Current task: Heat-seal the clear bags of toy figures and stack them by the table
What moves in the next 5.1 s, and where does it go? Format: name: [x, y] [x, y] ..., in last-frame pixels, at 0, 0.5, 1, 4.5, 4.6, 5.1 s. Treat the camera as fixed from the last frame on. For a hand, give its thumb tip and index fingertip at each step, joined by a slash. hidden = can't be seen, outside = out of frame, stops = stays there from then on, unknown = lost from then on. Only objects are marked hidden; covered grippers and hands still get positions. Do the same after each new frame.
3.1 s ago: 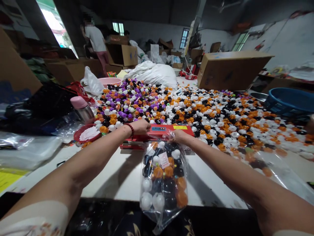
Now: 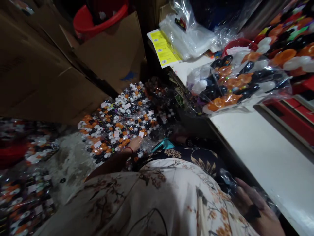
clear bag of toy figures: [145, 148] [137, 161] hidden [287, 166] [288, 166] [305, 173]
red heat sealer: [292, 119] [292, 119] [292, 119] [292, 119] [292, 119] outside
left hand: [141, 140]/[142, 141] [129, 136]/[127, 144] unknown

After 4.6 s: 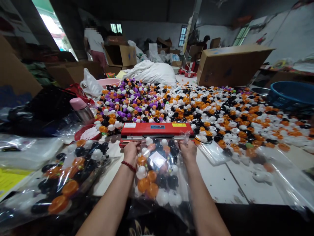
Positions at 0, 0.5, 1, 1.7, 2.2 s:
left hand: [139, 142]/[136, 143] [128, 147]/[126, 143] [140, 138]/[140, 138] [142, 137]/[143, 139] [143, 135]/[142, 137]
right hand: [182, 142]/[182, 143] [168, 137]/[171, 138] [168, 141]/[169, 140] stops

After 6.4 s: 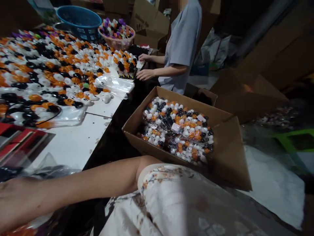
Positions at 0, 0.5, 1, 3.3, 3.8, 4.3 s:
clear bag of toy figures: hidden hidden hidden hidden outside [164, 137]

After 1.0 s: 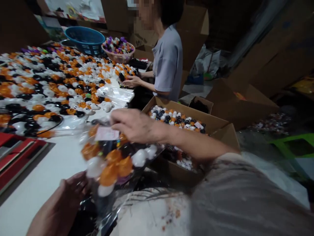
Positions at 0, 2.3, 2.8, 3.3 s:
clear bag of toy figures: hidden hidden outside [164, 146]

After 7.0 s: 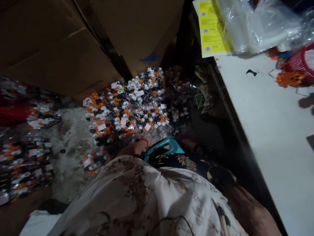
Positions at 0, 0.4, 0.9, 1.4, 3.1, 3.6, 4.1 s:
clear bag of mostly white toy figures: [150, 132] [150, 137] [196, 125] outside [277, 201] [279, 201] [293, 209]
left hand: [158, 144]/[155, 141] [143, 150]/[143, 151] [199, 156]/[192, 158] unknown
right hand: [231, 199]/[220, 186] [215, 174]/[208, 166] [200, 158]/[200, 152] unknown

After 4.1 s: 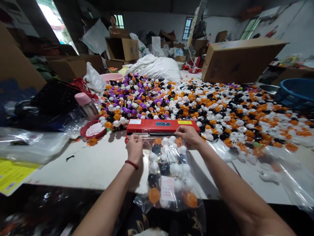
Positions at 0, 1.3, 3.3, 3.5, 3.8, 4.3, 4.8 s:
clear bag of mostly white toy figures: [170, 174] [171, 174] [83, 184] stops

